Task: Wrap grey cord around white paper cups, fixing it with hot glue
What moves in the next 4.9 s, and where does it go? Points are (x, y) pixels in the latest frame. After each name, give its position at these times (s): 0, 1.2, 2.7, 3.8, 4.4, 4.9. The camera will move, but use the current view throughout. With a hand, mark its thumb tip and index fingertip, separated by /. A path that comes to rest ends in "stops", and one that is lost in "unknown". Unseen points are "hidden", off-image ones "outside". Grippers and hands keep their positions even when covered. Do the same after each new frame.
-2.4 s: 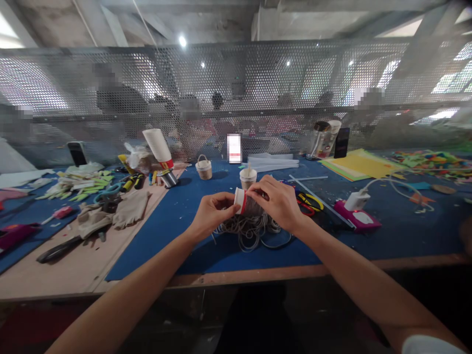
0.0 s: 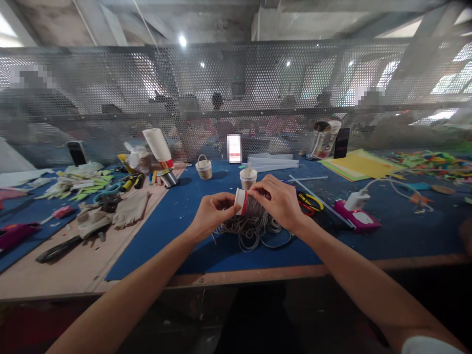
left hand: (243, 207)/(242, 204) (242, 206)/(241, 204) (244, 209)/(243, 206) (243, 208)/(244, 204) (238, 201)/(239, 198) (231, 189)/(235, 193)
right hand: (253, 191)/(253, 192) (254, 192)/(253, 192) (251, 192)/(251, 193) (253, 189)/(252, 191) (255, 185)/(253, 182) (256, 187)/(252, 191)

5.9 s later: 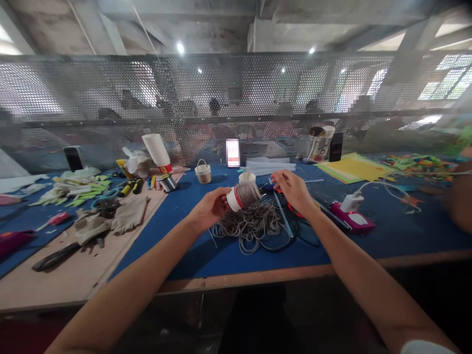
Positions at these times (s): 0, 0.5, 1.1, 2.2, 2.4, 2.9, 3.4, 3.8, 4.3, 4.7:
white paper cup with red stripe, wrapped in cord: (243, 196) (237, 190) (237, 188) (235, 181) (234, 181) (234, 180) (229, 180) stops
blue hot glue gun: (270, 188) (270, 188) (270, 188) (275, 162) (277, 163) (268, 178) (257, 189) stops
left hand: (231, 190)/(234, 191) (224, 186)/(222, 188) (224, 186)/(222, 188) (229, 188)/(230, 192) stops
right hand: (275, 174)/(272, 179) (290, 184)/(292, 187) (285, 186)/(293, 194) (278, 178)/(279, 174) (278, 174)/(276, 179) (261, 188)/(259, 185) (254, 200)/(260, 200) stops

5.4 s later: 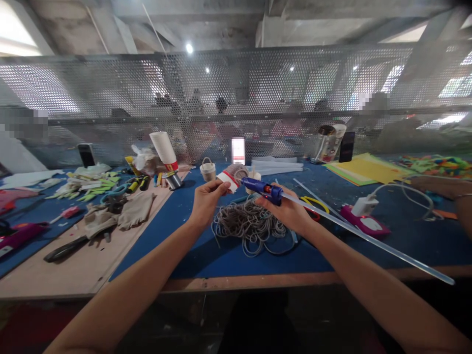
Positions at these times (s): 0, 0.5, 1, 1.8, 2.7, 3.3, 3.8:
white paper cup with red stripe, wrapped in cord: (232, 177) (230, 173) (232, 173) (233, 175) (246, 189) (240, 186) (233, 179)
blue hot glue gun: (263, 189) (268, 185) (265, 188) (261, 191) (272, 182) (269, 186) (263, 190)
left hand: (230, 184)/(230, 187) (218, 176)/(219, 176) (227, 181)/(227, 183) (232, 184)/(232, 184) (244, 196)/(244, 199) (236, 189)/(236, 193) (231, 185)/(233, 187)
right hand: (258, 200)/(267, 200) (261, 196)/(266, 194) (259, 199)/(267, 201) (258, 201)/(263, 201) (262, 195)/(266, 189) (262, 196)/(264, 194) (257, 200)/(265, 200)

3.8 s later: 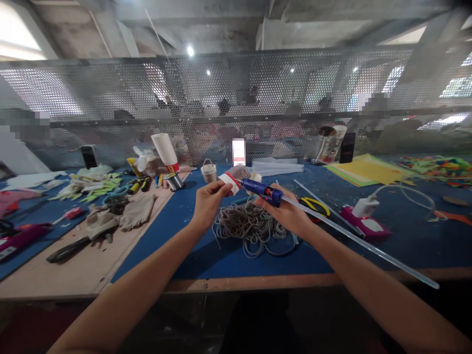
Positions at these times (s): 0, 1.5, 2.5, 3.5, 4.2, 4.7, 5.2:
white paper cup with red stripe, wrapped in cord: (234, 180) (233, 179) (235, 180) (240, 182) (240, 183) (243, 185) (245, 186)
blue hot glue gun: (263, 191) (262, 192) (265, 188) (282, 176) (291, 183) (298, 194) (298, 194)
left hand: (232, 186)/(233, 189) (232, 186)/(233, 188) (230, 183)/(231, 188) (229, 183)/(230, 186) (228, 184)/(229, 185) (232, 186)/(233, 189) (241, 195)/(240, 191)
right hand: (258, 201)/(266, 201) (259, 200)/(269, 203) (260, 200)/(262, 196) (280, 185)/(282, 189) (289, 184)/(298, 195) (290, 183)/(295, 186) (256, 201)/(256, 197)

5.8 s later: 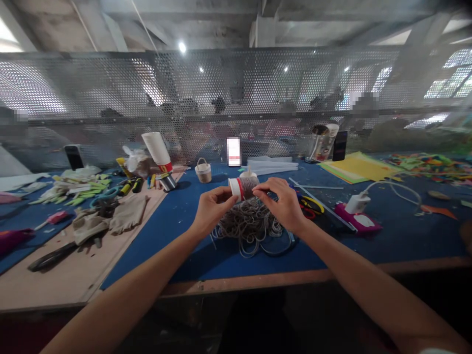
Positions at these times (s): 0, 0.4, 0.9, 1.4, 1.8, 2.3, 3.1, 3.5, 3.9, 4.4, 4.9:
white paper cup with red stripe, wrapped in cord: (242, 187) (241, 184) (244, 187) (242, 186) (243, 190) (247, 195) (249, 197) (250, 199) (250, 200) (250, 202) (252, 204)
left hand: (239, 199)/(239, 192) (235, 194)/(236, 187) (239, 198)/(240, 192) (236, 195)/(237, 191) (237, 198)/(239, 194) (240, 201)/(243, 198) (243, 204)/(246, 202) (245, 205)/(246, 203) (245, 206)/(246, 205) stops
right hand: (257, 193)/(255, 193) (251, 202)/(251, 200) (255, 194)/(253, 194) (258, 193)/(253, 191) (257, 194)/(252, 190) (257, 192)/(252, 190) stops

